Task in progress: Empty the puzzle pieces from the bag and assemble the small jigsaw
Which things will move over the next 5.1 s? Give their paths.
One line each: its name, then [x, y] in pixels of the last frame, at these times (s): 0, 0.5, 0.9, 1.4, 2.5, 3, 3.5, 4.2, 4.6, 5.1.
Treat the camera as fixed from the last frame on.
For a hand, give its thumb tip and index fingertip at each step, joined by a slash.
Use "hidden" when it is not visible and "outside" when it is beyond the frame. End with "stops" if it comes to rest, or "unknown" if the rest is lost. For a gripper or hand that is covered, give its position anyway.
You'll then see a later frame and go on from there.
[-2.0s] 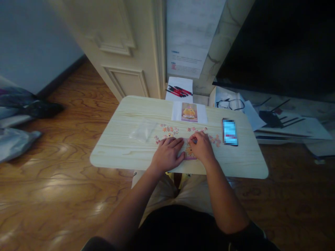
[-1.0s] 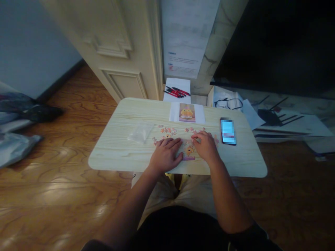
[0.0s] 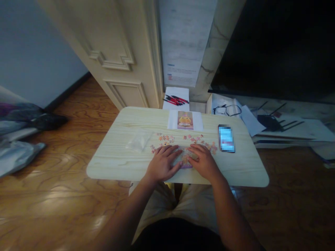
left hand: [181, 164]/[183, 152] [181, 165]/[183, 153] [181, 166]/[183, 155] [181, 170]/[183, 158] [151, 168]/[154, 165] [157, 167]/[160, 163] [189, 166]/[191, 163] [188, 161]/[189, 155] [190, 162]/[190, 153] [188, 159]/[188, 153]
right hand: [190, 157]/[187, 149] [197, 155]/[195, 149] [213, 151]/[208, 148] [184, 162]/[179, 156] [175, 144]/[172, 144] [182, 153]/[179, 149] [219, 158]/[215, 154] [217, 158]/[210, 153] [211, 159]/[203, 156] [206, 139]/[201, 137]

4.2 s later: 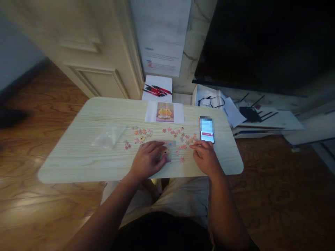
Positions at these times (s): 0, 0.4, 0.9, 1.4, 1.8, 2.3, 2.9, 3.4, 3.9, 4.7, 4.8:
small pink-purple jigsaw piece: hidden hidden [183, 131] [179, 130] [168, 142] [151, 157] [158, 153] [155, 152] [155, 153] hidden hidden
left hand: [165, 156]/[167, 150] [167, 157]/[167, 148] [165, 154]/[165, 148] [164, 155]/[166, 149] [142, 164]/[148, 158] [148, 187]/[155, 176] [150, 181]/[157, 172] [149, 183]/[157, 173] [149, 183]/[158, 173] [156, 165]/[155, 159] [156, 165]/[155, 159]
right hand: [196, 151]/[189, 147] [190, 152]/[181, 150] [185, 132]/[181, 130] [180, 132]/[177, 131] [170, 145]/[166, 142] [153, 156]/[147, 156] [158, 153]/[154, 152] [157, 151]/[153, 152] [157, 151]/[155, 152] [183, 159]/[180, 156] [179, 158]/[176, 157]

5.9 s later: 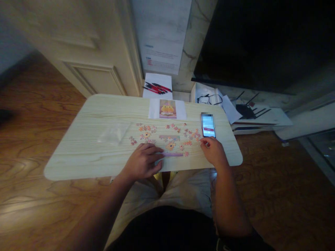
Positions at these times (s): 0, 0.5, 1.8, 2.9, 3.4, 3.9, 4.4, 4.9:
small pink jigsaw piece: [202, 140] [197, 137] [174, 147] [169, 149] [171, 150] [162, 150] hidden hidden
left hand: [160, 163]/[165, 158] [161, 164]/[165, 159] [162, 165]/[165, 159] [162, 164]/[164, 160] [162, 164]/[164, 161] [154, 163]/[157, 156] [141, 162]/[144, 161] [142, 160]/[146, 155]
right hand: [202, 143]/[199, 141] [199, 137]/[196, 135] [174, 149]/[171, 147] [171, 150]/[168, 149] [173, 151]/[168, 149] [165, 149]/[161, 150] [141, 139]/[141, 138] [147, 148]/[145, 145]

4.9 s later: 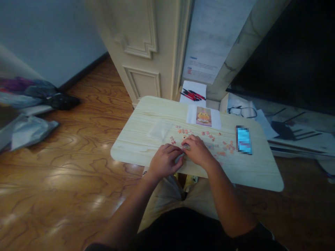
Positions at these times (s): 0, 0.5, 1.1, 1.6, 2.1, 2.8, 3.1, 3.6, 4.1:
small pink-orange jigsaw piece: [181, 130] [180, 128] [206, 143] [213, 154] [229, 164] hidden hidden hidden hidden
left hand: [182, 159]/[184, 155] [182, 156]/[184, 147] [189, 164]/[192, 159] [195, 162]/[197, 157] [201, 168]/[205, 161] [205, 174]/[211, 163] [206, 174]/[208, 161] [207, 172]/[208, 157] [206, 167]/[207, 154]
right hand: [184, 149]/[183, 145] [183, 127]/[181, 126] [207, 146]/[204, 144] [214, 156]/[209, 154] [231, 164]/[227, 164] [214, 152]/[205, 147] [217, 148]/[209, 143] [215, 150]/[208, 146] [219, 152]/[212, 147]

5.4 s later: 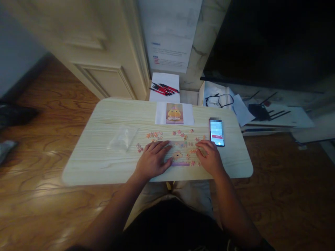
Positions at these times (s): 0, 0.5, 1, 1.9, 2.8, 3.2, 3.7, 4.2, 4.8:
small pink patterned jigsaw piece: hidden [187, 138] [180, 141] [185, 150] [195, 161] hidden hidden hidden hidden
left hand: [171, 160]/[173, 148] [171, 159]/[172, 149] [172, 161]/[174, 148] [171, 162]/[175, 150] [182, 168]/[185, 155] [189, 176]/[192, 164] [148, 162]/[149, 156] [149, 166]/[152, 158] [150, 170]/[156, 161]
right hand: [198, 149]/[195, 146] [189, 138]/[189, 136] [184, 141]/[179, 140] [187, 151]/[183, 151] [201, 161]/[194, 162] [201, 156]/[195, 155] [171, 159]/[168, 159] [169, 157]/[164, 155] [170, 160]/[163, 158]

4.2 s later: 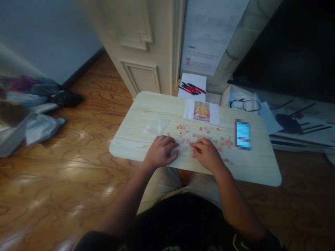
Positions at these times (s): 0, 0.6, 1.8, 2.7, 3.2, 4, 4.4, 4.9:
left hand: [177, 153]/[179, 146] [178, 156]/[183, 149] [166, 142]/[164, 136] [212, 156]/[213, 147] [221, 168]/[223, 164] [211, 165]/[215, 161] [198, 161]/[201, 156] [181, 149]/[184, 142]
right hand: [195, 148]/[190, 145] [195, 151]/[189, 148] [191, 154]/[186, 151] [228, 156]/[224, 152] [233, 154]/[227, 148] [222, 151]/[218, 148] [213, 148]/[210, 148] [198, 139]/[195, 137]

